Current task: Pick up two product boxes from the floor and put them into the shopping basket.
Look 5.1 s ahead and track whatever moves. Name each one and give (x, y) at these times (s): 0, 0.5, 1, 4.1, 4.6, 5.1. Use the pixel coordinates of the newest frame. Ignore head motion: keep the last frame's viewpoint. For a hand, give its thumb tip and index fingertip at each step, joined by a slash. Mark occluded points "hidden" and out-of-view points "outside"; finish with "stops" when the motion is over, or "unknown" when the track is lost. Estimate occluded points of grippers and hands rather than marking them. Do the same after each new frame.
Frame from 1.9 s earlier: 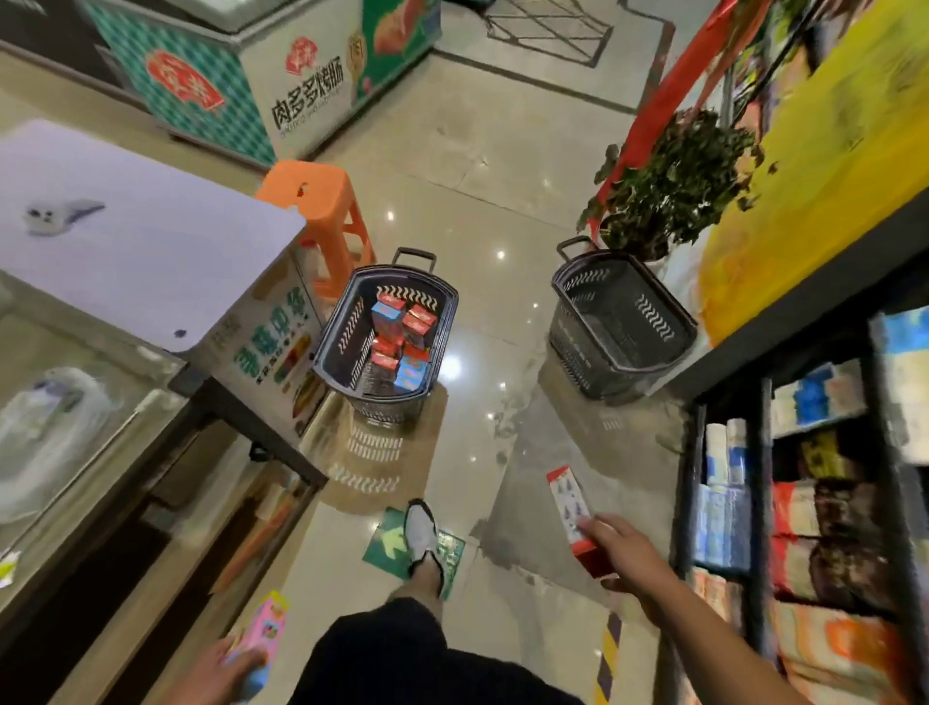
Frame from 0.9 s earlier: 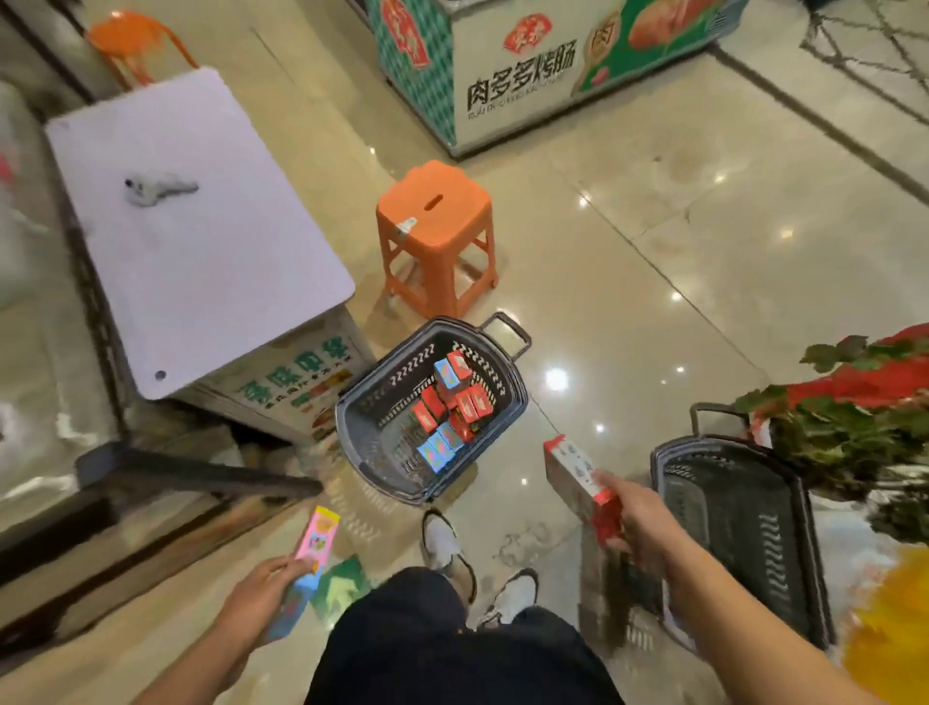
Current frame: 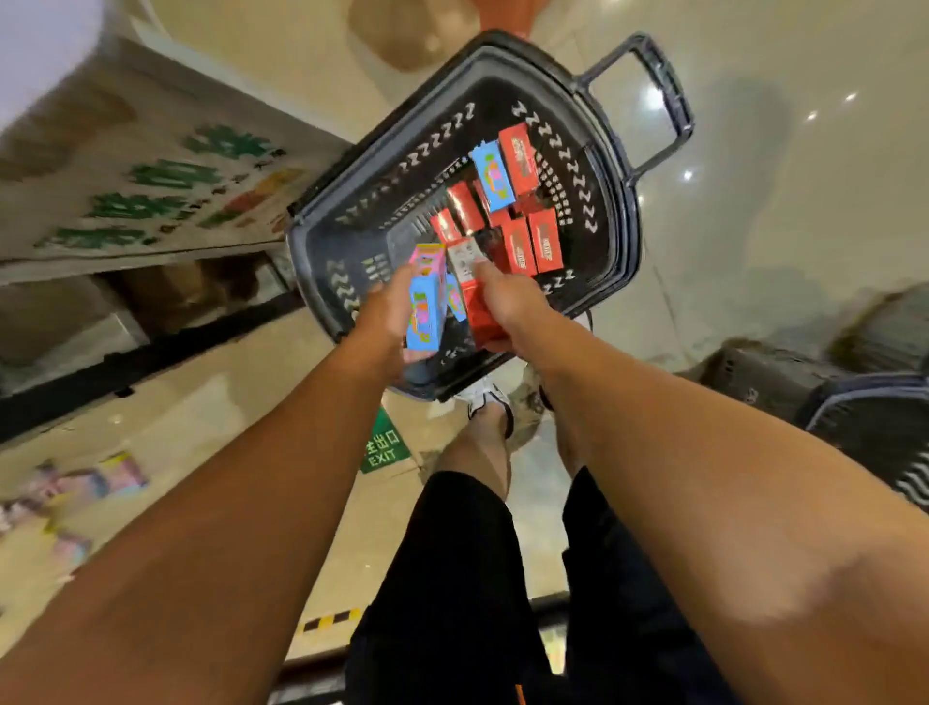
pink and blue toy box: (425, 298) (484, 247) (489, 293) hidden hidden hidden
red and white product box: (473, 283) (511, 248) (509, 261) hidden hidden hidden
left hand: (428, 265)/(434, 298) (490, 248)/(495, 266) (466, 318)/(470, 317) unknown
right hand: (479, 261)/(484, 299) (493, 257)/(499, 272) (547, 310)/(556, 304) unknown

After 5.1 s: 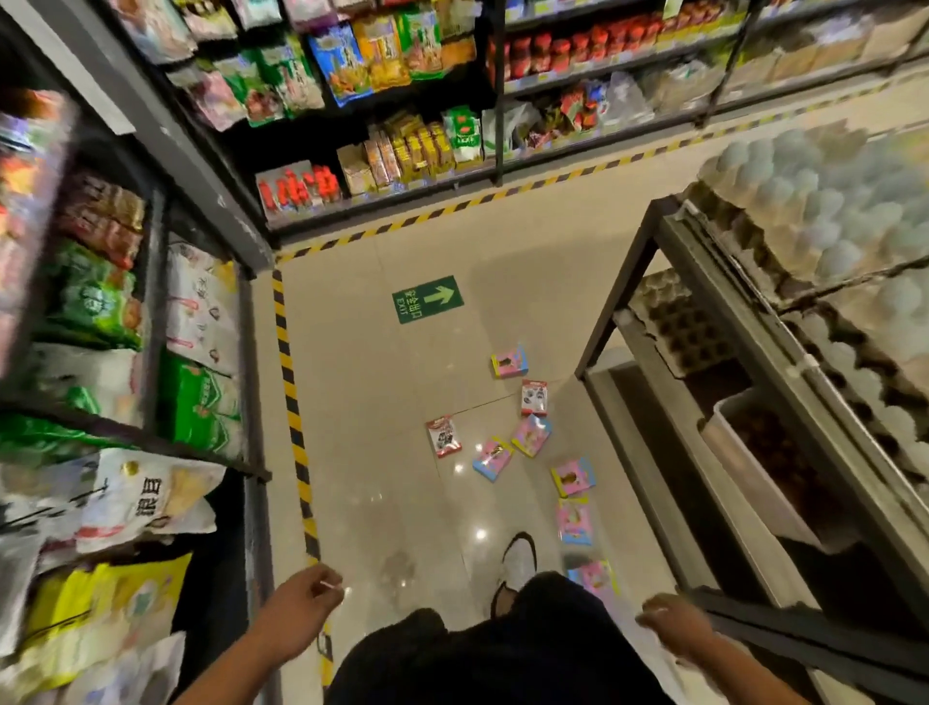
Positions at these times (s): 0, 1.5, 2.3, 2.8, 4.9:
red and white product box: (443, 435) (441, 423) (451, 369) (439, 325) outside
pink and blue toy box: (531, 433) (530, 427) (521, 411) (520, 408) outside
left hand: (341, 597)/(339, 600) (466, 429)/(442, 446) (456, 370)/(453, 385) (439, 325)/(433, 325) outside
right hand: (632, 636)/(637, 632) (511, 426)/(548, 431) (513, 407)/(520, 409) (514, 399)/(533, 406) outside

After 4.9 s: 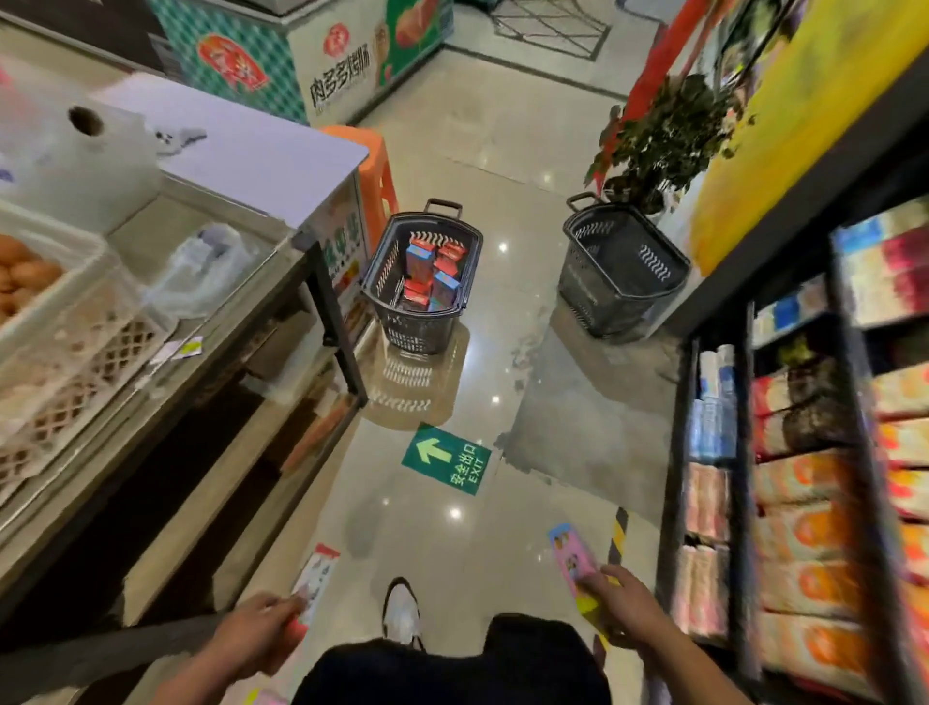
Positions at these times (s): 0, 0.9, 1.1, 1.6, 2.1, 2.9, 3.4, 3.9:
red and white product box: (309, 589) (406, 349) (404, 333) (413, 202) (412, 259) (402, 311) (405, 323) (405, 323)
pink and blue toy box: (578, 570) (600, 263) (565, 243) (487, 191) (419, 255) (411, 300) stops
left hand: (318, 613)/(284, 647) (414, 345)/(412, 353) (407, 318)/(409, 334) (410, 189)/(415, 198) (401, 244)/(411, 259) (406, 304)/(415, 307) (420, 266)/(424, 275) (461, 240)/(460, 240)
right hand: (578, 579)/(590, 588) (604, 260)/(612, 269) (568, 242)/(581, 244) (488, 178)/(491, 187) (412, 239)/(424, 252) (413, 297)/(414, 301) (445, 254)/(440, 258) (516, 195)/(508, 198)

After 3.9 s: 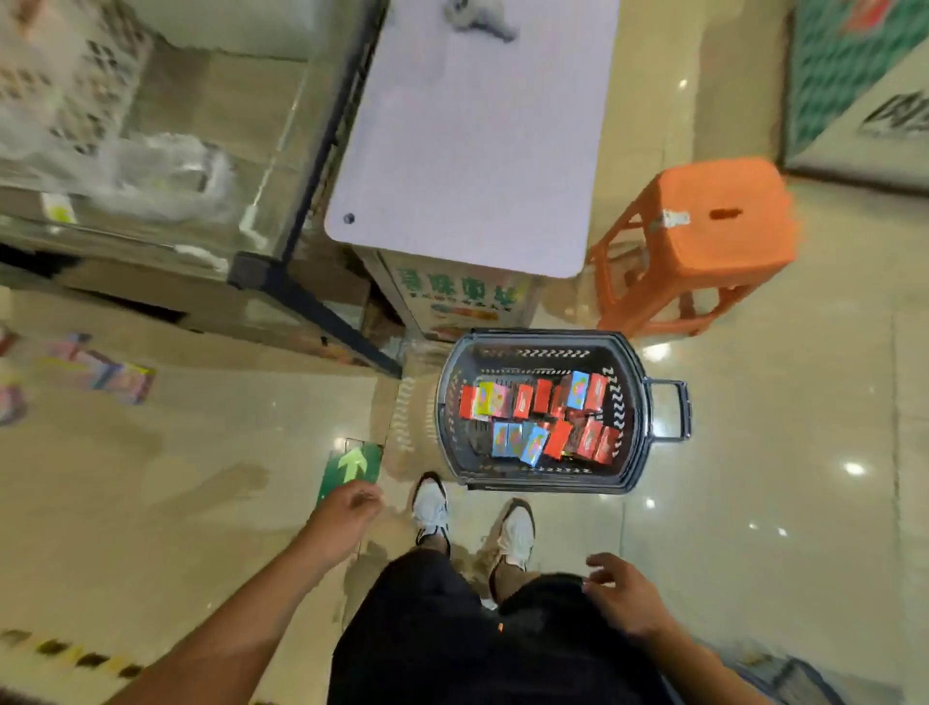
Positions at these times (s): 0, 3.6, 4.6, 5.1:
right hand: (584, 595)/(583, 573) outside outside outside

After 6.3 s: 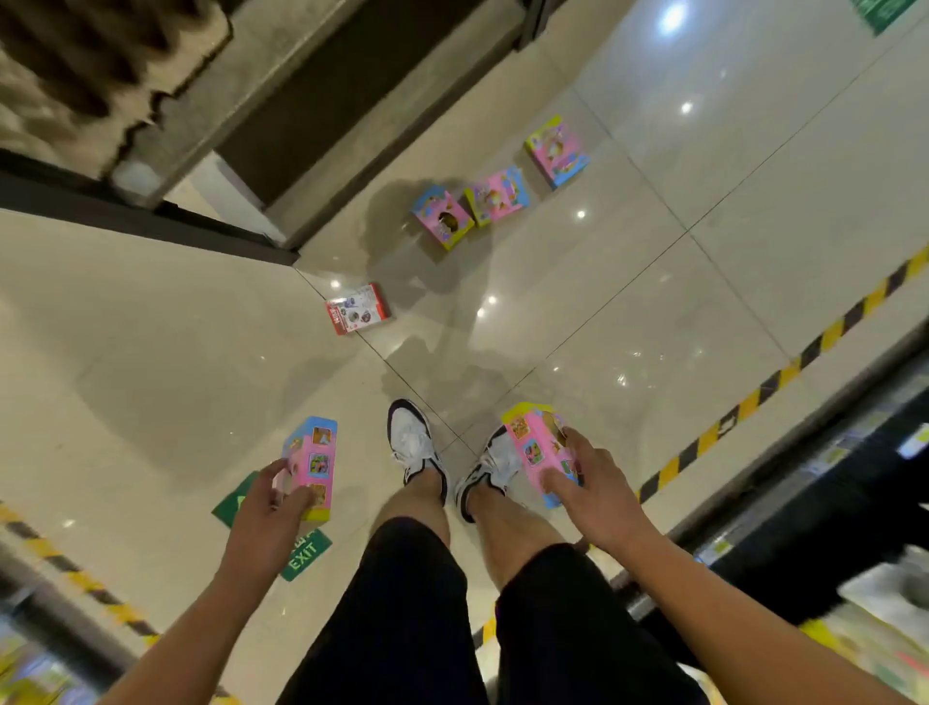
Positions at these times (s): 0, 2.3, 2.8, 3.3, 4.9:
pink and blue toy box: (311, 468) hidden hidden outside outside
pink and blue toy box: (540, 452) outside outside outside outside
right hand: (546, 472)/(561, 430) outside outside outside outside

